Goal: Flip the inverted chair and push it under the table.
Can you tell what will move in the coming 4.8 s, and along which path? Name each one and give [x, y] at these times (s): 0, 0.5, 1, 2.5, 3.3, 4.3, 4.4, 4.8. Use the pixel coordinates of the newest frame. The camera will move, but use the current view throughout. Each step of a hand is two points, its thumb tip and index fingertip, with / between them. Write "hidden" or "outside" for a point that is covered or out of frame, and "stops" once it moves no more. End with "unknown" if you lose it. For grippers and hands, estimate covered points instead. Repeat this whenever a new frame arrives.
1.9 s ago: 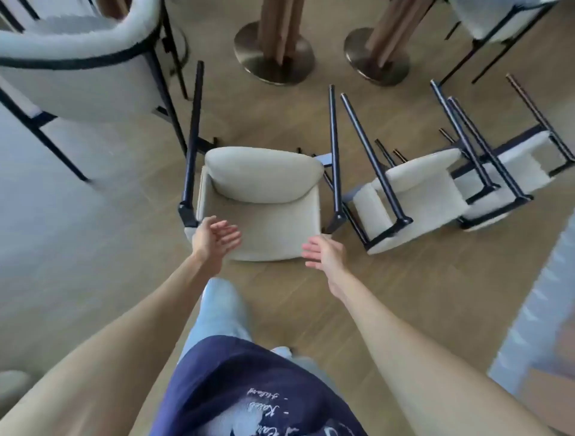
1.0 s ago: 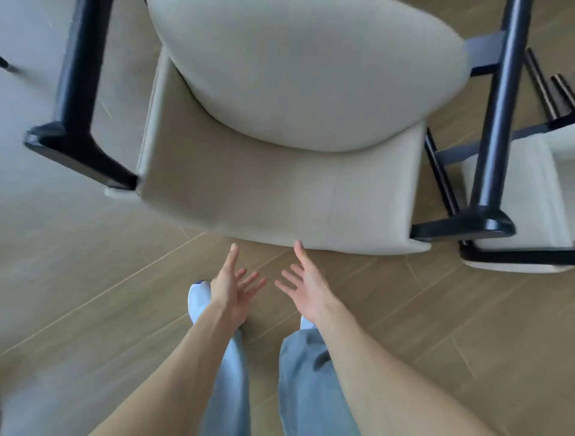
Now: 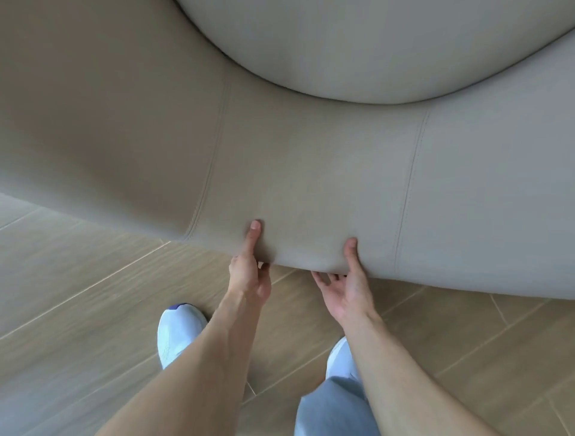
cream armchair with black legs: [323, 112] [451, 68] hidden outside stops
left hand: [265, 222]/[259, 230] [280, 401]/[234, 411] unknown
right hand: [345, 239]/[338, 242] [552, 419]/outside unknown

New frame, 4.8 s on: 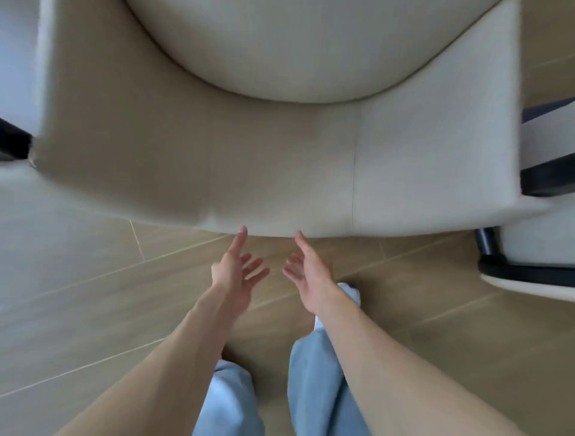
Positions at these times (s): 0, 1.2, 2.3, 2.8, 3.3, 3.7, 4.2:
cream armchair with black legs: [287, 103] outside hidden hidden hidden hidden hidden
left hand: [250, 230]/[241, 251] [100, 281]/[94, 355] unknown
right hand: [289, 232]/[290, 245] [530, 276]/[478, 342] unknown

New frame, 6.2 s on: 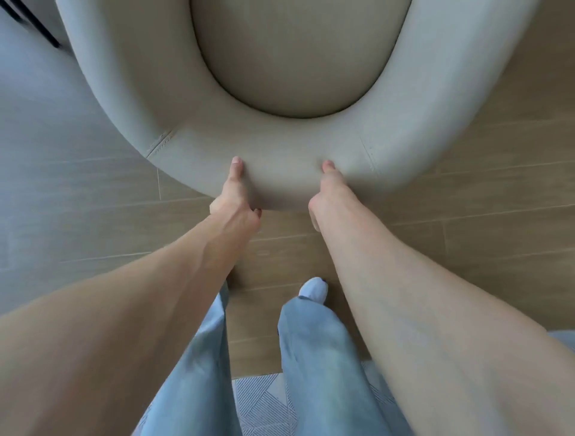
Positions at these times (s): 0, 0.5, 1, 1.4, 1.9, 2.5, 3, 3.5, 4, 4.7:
cream armchair with black legs: [296, 94] [305, 1] outside outside outside outside hidden hidden hidden hidden

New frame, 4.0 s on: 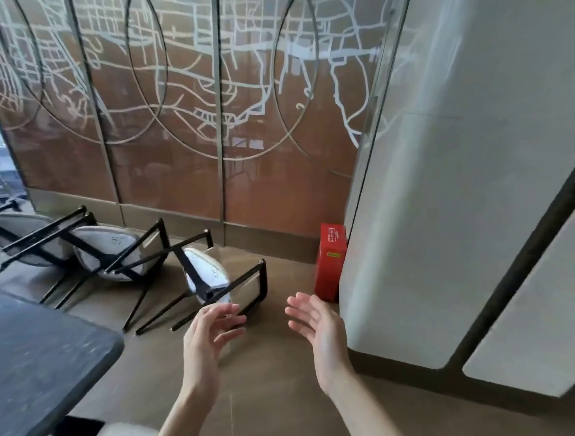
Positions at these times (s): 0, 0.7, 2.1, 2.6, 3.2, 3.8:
cream armchair with black legs: [211, 277] [211, 277] [211, 277] [211, 277] [211, 277] [218, 300]
left hand: [215, 309]/[233, 310] [257, 198]/[263, 200] [247, 218]/[248, 215] [263, 238]/[263, 237] [245, 270]/[251, 274] [244, 290]/[246, 295]
right hand: [312, 299]/[295, 297] [293, 187]/[287, 189] [238, 206]/[237, 209] [250, 234]/[248, 237] [240, 265]/[240, 266] [233, 285]/[236, 290]

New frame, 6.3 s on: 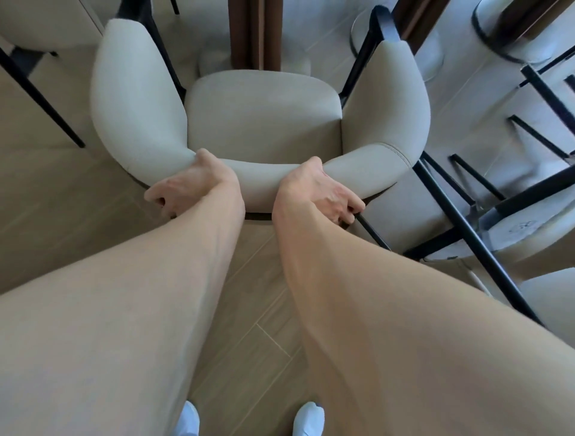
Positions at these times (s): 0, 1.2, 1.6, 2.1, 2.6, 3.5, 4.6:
cream armchair with black legs: hidden [263, 135] [287, 148] stops
cream armchair with black legs: [517, 252] [517, 252] [517, 252] [517, 252] [517, 252] [446, 252] [492, 236]

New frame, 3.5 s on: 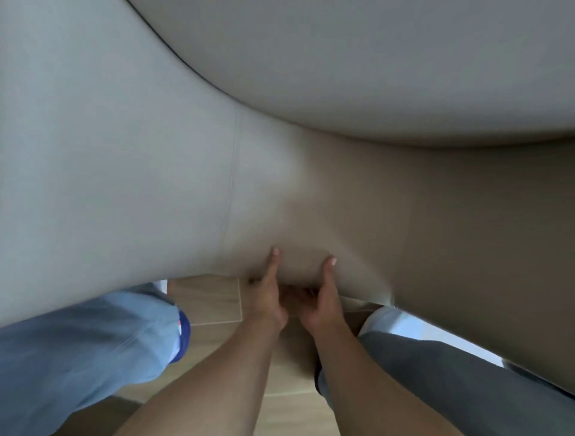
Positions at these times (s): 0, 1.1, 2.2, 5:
cream armchair with black legs: [323, 148] [391, 72] hidden hidden
right hand: [326, 258]/[299, 263] [377, 263]/[351, 302] unknown

